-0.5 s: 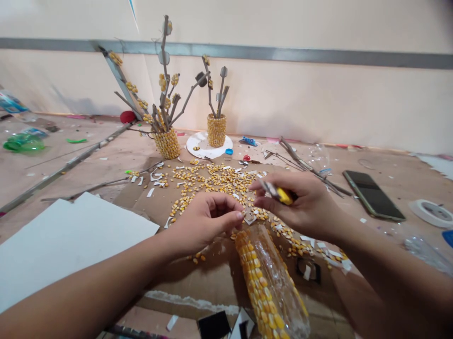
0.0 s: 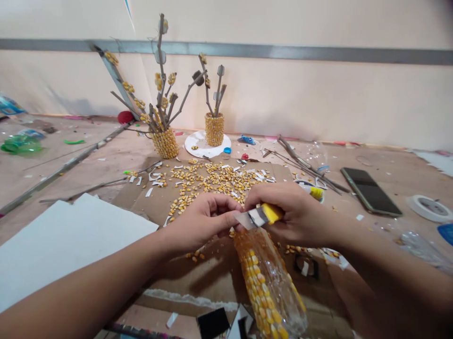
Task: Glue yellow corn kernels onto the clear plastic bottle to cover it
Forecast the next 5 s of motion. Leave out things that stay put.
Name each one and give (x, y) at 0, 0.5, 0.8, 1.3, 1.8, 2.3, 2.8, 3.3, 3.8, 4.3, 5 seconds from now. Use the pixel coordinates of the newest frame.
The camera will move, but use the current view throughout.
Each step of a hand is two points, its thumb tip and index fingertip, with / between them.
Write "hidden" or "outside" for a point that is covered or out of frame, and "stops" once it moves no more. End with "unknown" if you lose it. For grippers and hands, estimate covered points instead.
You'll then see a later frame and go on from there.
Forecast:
yellow utility knife: (263, 216) (261, 223) (261, 216) (261, 215) (262, 210) (270, 178) (266, 183) (264, 185) (263, 186) (264, 184) (255, 218)
left hand: (249, 224)/(242, 223) (246, 249)/(247, 237) (248, 246)/(254, 240) (249, 246)/(257, 244) (249, 247)/(252, 241) (205, 181)/(206, 184) (191, 183)/(196, 186) (194, 184)/(201, 187) (191, 185)/(195, 188) (194, 188)/(195, 192) (249, 215)/(235, 214)
right hand: (259, 218)/(250, 218) (267, 235)/(268, 240) (264, 228)/(268, 234) (263, 230)/(266, 233) (261, 223)/(264, 226) (260, 181)/(270, 188) (258, 185)/(269, 192) (254, 189)/(267, 196) (255, 191)/(267, 197) (255, 189)/(269, 195) (256, 222)/(238, 217)

